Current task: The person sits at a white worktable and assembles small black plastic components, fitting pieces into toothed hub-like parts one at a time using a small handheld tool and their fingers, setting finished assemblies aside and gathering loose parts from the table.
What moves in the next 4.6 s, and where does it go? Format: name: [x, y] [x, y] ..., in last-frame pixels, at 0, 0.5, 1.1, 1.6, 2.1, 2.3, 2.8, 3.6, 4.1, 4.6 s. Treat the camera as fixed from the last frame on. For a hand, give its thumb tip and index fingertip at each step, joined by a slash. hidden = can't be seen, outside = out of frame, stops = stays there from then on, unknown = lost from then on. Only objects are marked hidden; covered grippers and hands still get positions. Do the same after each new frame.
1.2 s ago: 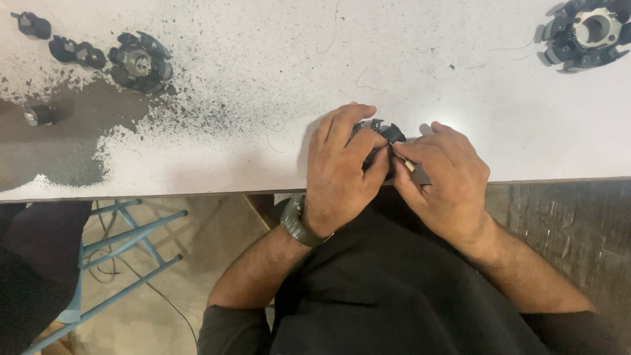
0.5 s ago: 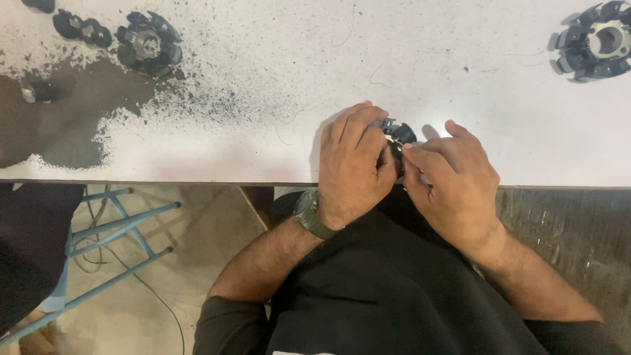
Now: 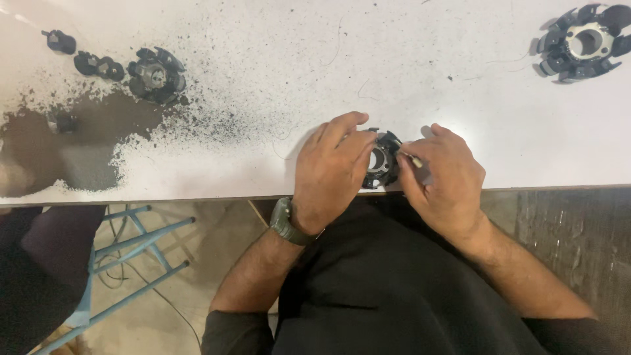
black toothed hub with metal center: [376, 159] [377, 163] [380, 164] [379, 166] [479, 113] [532, 87] [533, 91] [540, 93] stops
black toothed hub with metal center: [156, 76] [156, 76] [156, 76] [156, 76] [156, 76] [156, 65] [337, 112] [378, 155] [381, 155] [384, 157]
small blade tool with pale taped handle: [413, 159] [410, 166] [405, 173] [401, 177] [505, 101] [563, 71] [564, 81] [412, 169] stops
left hand: [373, 148]/[372, 134] [369, 151]/[370, 139] [365, 164]/[363, 149] [366, 168]/[364, 159] [271, 105]/[228, 76] [198, 63]/[100, 29] [343, 149]/[326, 70] [382, 159]/[379, 147] [387, 161]/[384, 152] [385, 156]/[379, 148]
right hand: [402, 156]/[408, 147] [398, 161]/[405, 152] [393, 166]/[399, 161] [391, 168]/[397, 164] [495, 110]/[508, 101] [556, 85]/[567, 76] [560, 93]/[577, 82] [404, 166]/[412, 157] stops

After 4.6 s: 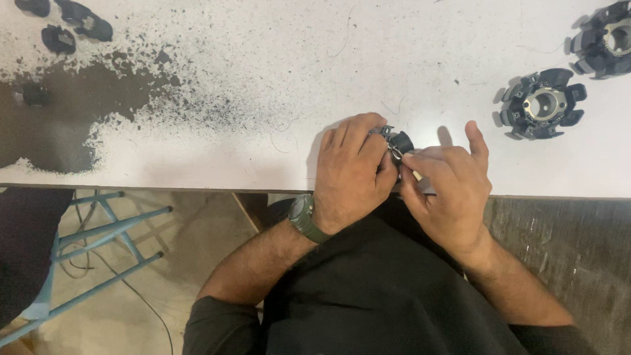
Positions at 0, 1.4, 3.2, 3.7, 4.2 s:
black toothed hub with metal center: [385, 157] [385, 161] outside hidden hidden
small blade tool with pale taped handle: [413, 172] [410, 168] outside [617, 126] [549, 59]
left hand: [386, 156]/[381, 148] [374, 149]/[373, 137] [615, 90]/outside outside [249, 123]/[211, 74]
right hand: [406, 165]/[409, 161] [399, 162]/[405, 153] outside unknown

